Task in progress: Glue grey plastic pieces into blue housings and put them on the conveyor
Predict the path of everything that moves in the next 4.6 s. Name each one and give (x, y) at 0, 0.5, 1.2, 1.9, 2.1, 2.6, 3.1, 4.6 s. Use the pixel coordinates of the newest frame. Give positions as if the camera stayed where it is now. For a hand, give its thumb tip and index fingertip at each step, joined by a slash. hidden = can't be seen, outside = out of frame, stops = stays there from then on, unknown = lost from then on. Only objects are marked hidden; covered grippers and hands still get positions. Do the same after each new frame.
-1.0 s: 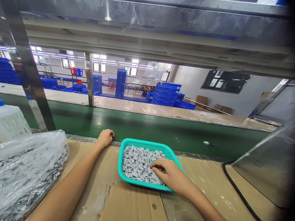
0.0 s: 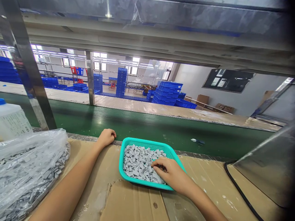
blue housing with grey tip: (197, 141) (197, 141) (197, 141) (197, 141) (197, 141) (197, 141) (197, 141) (132, 138)
left hand: (111, 136)/(116, 138) (109, 137)/(116, 135) (110, 136)/(115, 137) (110, 137)/(116, 138) (110, 137)/(116, 138) (110, 137)/(117, 138) (110, 137)/(118, 136) (129, 135)/(137, 130)
right hand: (154, 165)/(151, 170) (154, 165)/(150, 170) (154, 165)/(150, 170) (154, 165)/(150, 170) (155, 166)/(150, 170) (160, 169)/(149, 167) (157, 166)/(149, 169) outside/(171, 217)

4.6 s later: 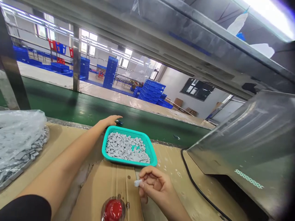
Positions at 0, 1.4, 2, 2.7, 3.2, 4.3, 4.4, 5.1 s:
blue housing with grey tip: (118, 122) (95, 164) (109, 176) (110, 181) (108, 178) hidden hidden (72, 116)
blue housing with grey tip: (177, 137) (177, 137) (177, 137) (177, 137) (177, 137) (177, 137) (177, 137) (120, 130)
small grey plastic piece: (138, 183) (119, 208) (123, 206) (121, 167) (116, 167) hidden hidden hidden
left hand: (114, 124)/(122, 120) (105, 139)/(107, 141) (114, 158)/(113, 150) (117, 158)/(113, 175) (119, 160)/(118, 173) (96, 120)/(97, 116) (107, 119)/(109, 114) (125, 129)/(125, 127)
right hand: (137, 181)/(140, 180) (122, 209)/(118, 206) (129, 207)/(124, 205) (124, 168)/(122, 165) (119, 167)/(118, 166) (131, 152)/(127, 153) (132, 152)/(129, 153) (132, 140)/(133, 141)

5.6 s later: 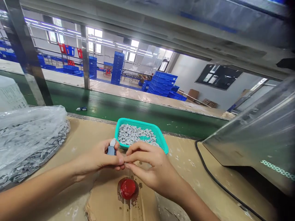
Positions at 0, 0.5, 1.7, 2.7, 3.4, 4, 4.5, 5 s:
blue housing with grey tip: (112, 149) (117, 161) (115, 159) (116, 166) (116, 107) (107, 108) (104, 105) (92, 101)
small grey plastic piece: hidden (138, 178) (134, 180) (123, 166) hidden hidden hidden hidden
left hand: (125, 161)/(119, 151) (120, 154)/(130, 151) (124, 167)/(128, 155) (126, 172)/(121, 173) (108, 114)/(110, 111) (102, 114)/(100, 105) (102, 112)/(100, 113) (108, 117)/(111, 116)
right hand: (127, 162)/(121, 166) (145, 180)/(139, 182) (142, 184)/(134, 187) (132, 177)/(122, 172) (145, 140)/(140, 137) (143, 141)/(139, 139) (144, 140)/(141, 139) (145, 139)/(140, 139)

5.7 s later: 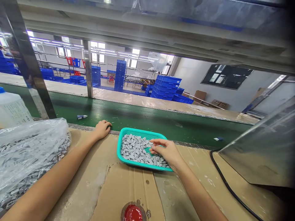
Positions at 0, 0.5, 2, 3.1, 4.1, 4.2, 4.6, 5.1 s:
small grey plastic piece: hidden hidden (175, 172) (152, 197) (142, 207) (141, 207) (140, 213) (137, 215)
right hand: (151, 146)/(150, 142) (148, 150)/(151, 150) (176, 175)/(174, 173) (150, 204)/(150, 194) (146, 211)/(134, 201) (147, 213)/(135, 203) (146, 216)/(136, 211) (145, 219)/outside

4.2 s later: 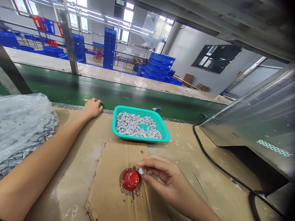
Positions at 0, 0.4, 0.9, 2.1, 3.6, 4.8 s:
blue housing with grey tip: (157, 109) (157, 109) (157, 109) hidden (127, 161) (106, 114)
small grey plastic piece: (141, 171) (139, 175) (137, 177) (139, 179) (153, 169) hidden
left hand: (101, 106)/(102, 104) (101, 106)/(102, 104) (101, 106)/(102, 104) (140, 101)/(139, 100) (135, 169)/(136, 159) (116, 118)/(111, 118)
right hand: (146, 174)/(136, 168) (145, 176)/(136, 174) (144, 179)/(139, 185) (146, 183)/(139, 183) (155, 172)/(154, 168) (159, 130)/(152, 121)

